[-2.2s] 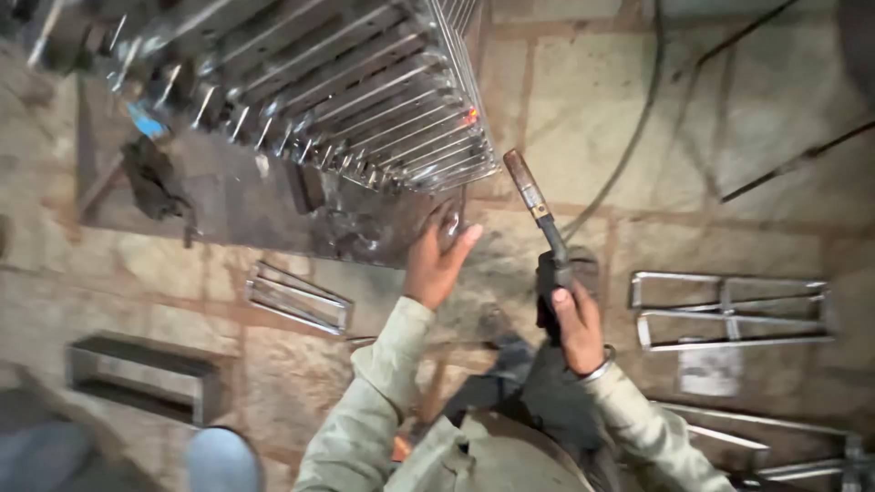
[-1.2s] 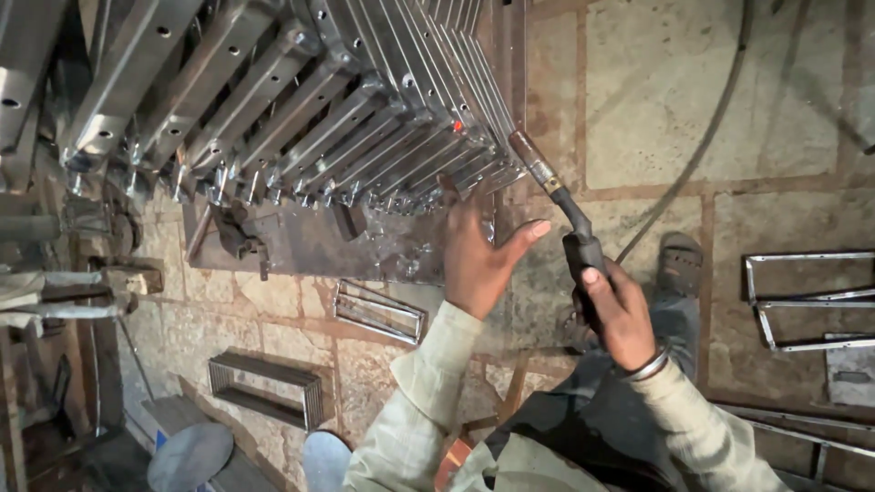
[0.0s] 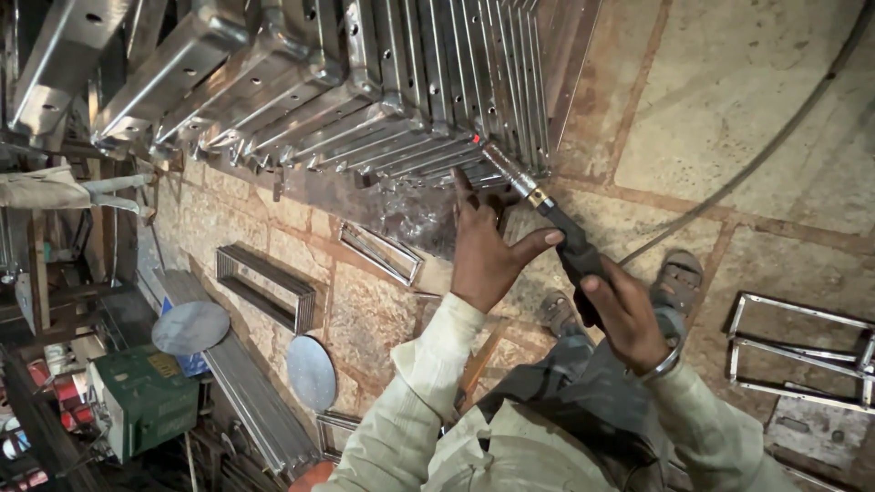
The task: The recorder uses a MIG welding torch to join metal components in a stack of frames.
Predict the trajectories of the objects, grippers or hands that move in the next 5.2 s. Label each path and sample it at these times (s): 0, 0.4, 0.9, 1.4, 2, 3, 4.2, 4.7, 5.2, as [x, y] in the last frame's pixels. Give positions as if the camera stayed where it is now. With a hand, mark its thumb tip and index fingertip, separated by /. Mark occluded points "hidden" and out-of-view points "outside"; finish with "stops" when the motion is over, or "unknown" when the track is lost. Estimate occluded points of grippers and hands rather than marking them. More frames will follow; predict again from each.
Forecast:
MIG welding torch: [561, 224] [556, 225] [555, 222] [549, 221] [542, 217] [551, 213] [632, 232] [699, 319] [699, 350]
left hand: [561, 239]/[515, 197] [552, 234]/[513, 198] [548, 229]/[511, 197] [546, 234]/[503, 200] [538, 228]/[491, 187] [545, 226]/[495, 190] [521, 257]/[493, 222] [509, 282]/[487, 234] [495, 292]/[492, 226]
right hand: [591, 277]/[574, 269] [583, 275]/[562, 251] [582, 271]/[563, 263] [579, 272]/[558, 259] [577, 266]/[554, 259] [578, 261]/[554, 246] [632, 289]/[614, 274] [669, 391]/[628, 343] [663, 433]/[655, 396]

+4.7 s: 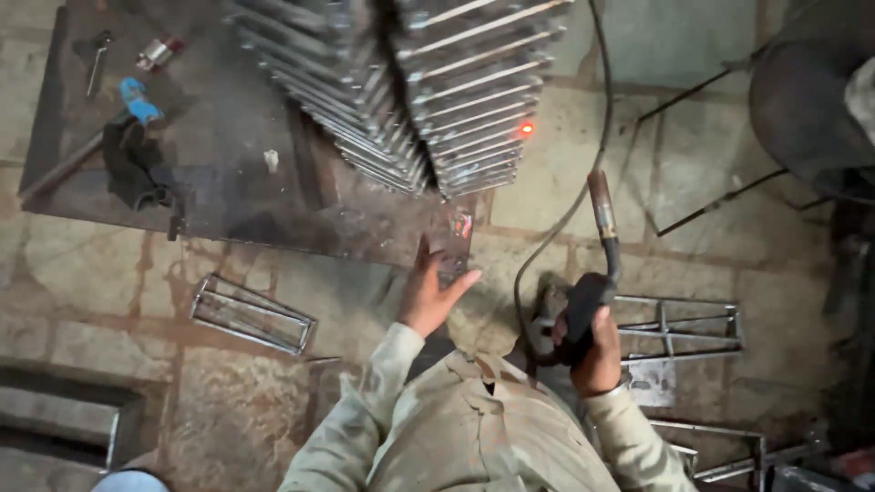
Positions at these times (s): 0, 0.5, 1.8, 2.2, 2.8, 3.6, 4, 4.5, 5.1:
MIG welding torch: [611, 260] [612, 287] [548, 255] [530, 272] [522, 266] [522, 262] [527, 256] stops
left hand: [475, 277]/[448, 246] [494, 253]/[477, 216] [446, 217]/[457, 182] [486, 248]/[497, 192] [498, 267]/[509, 184] [504, 269]/[507, 184] [509, 266]/[510, 186] stops
right hand: [609, 309]/[569, 298] [609, 350]/[590, 339] [519, 289]/[504, 287] [498, 303]/[491, 300] [493, 297]/[498, 290] [495, 290]/[508, 282] [499, 287]/[514, 280] [500, 283]/[507, 278] [500, 283]/[507, 272]

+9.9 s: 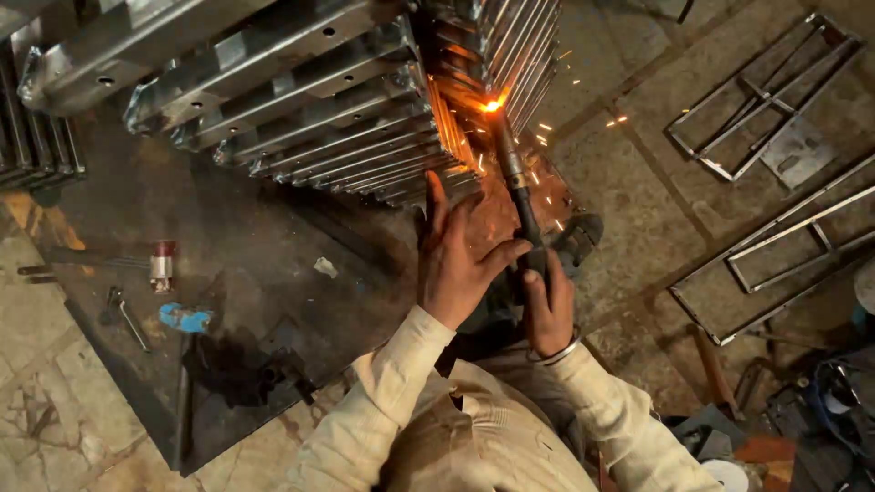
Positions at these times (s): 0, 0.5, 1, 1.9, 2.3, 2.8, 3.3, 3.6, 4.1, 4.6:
left hand: [526, 247]/[480, 192] [533, 264]/[474, 187] [531, 257]/[459, 180] [532, 250]/[468, 182] [535, 247]/[473, 180] [535, 246]/[474, 178] [532, 247]/[466, 178] [530, 248]/[465, 180] [530, 260]/[459, 190] [528, 254]/[453, 178]
right hand: [530, 269]/[528, 251] [538, 285]/[532, 255] [534, 282]/[530, 258] [534, 275]/[527, 266] [534, 272]/[527, 258] [532, 269]/[527, 239] [532, 269]/[529, 245] [531, 270]/[530, 249] [540, 284]/[526, 254] [537, 279]/[527, 251]

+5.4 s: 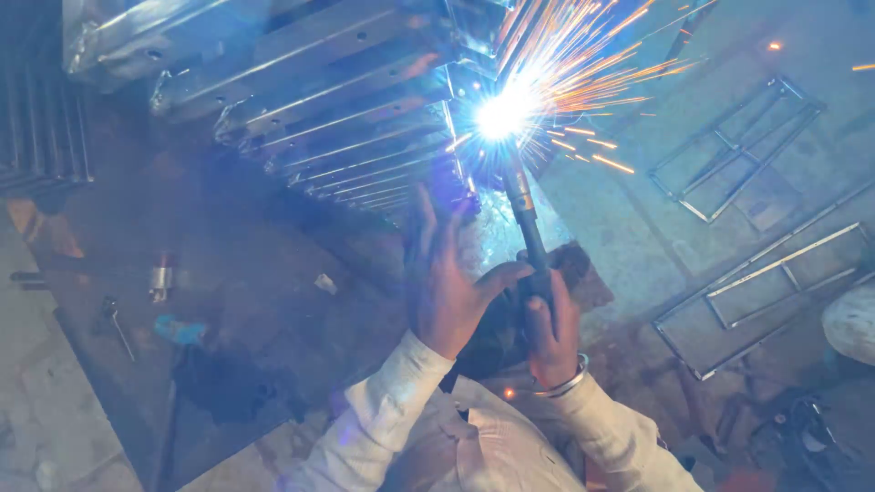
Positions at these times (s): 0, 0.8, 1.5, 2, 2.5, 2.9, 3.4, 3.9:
right hand: [534, 298]/[525, 279] [531, 296]/[526, 275] [538, 305]/[526, 272] [541, 299]/[531, 262] [540, 295]/[536, 270] [538, 294]/[536, 264] [539, 293]/[533, 267] [541, 293]/[532, 272]

